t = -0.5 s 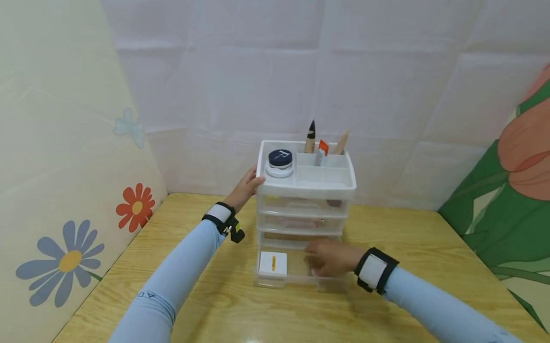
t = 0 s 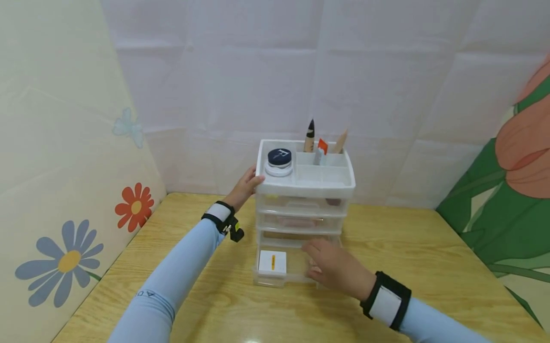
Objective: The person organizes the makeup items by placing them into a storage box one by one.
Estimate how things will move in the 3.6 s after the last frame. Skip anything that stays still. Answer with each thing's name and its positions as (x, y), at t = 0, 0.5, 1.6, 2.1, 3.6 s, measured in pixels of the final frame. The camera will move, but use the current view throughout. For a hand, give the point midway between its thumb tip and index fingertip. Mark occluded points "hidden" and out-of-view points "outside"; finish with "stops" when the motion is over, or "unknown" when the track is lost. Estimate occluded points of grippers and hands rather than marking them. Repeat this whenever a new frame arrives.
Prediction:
clear plastic drawer: (298, 269) (299, 268) (300, 259) (300, 248) (298, 239)
right hand: (316, 262) (314, 275) (316, 261) (315, 249) (314, 232)

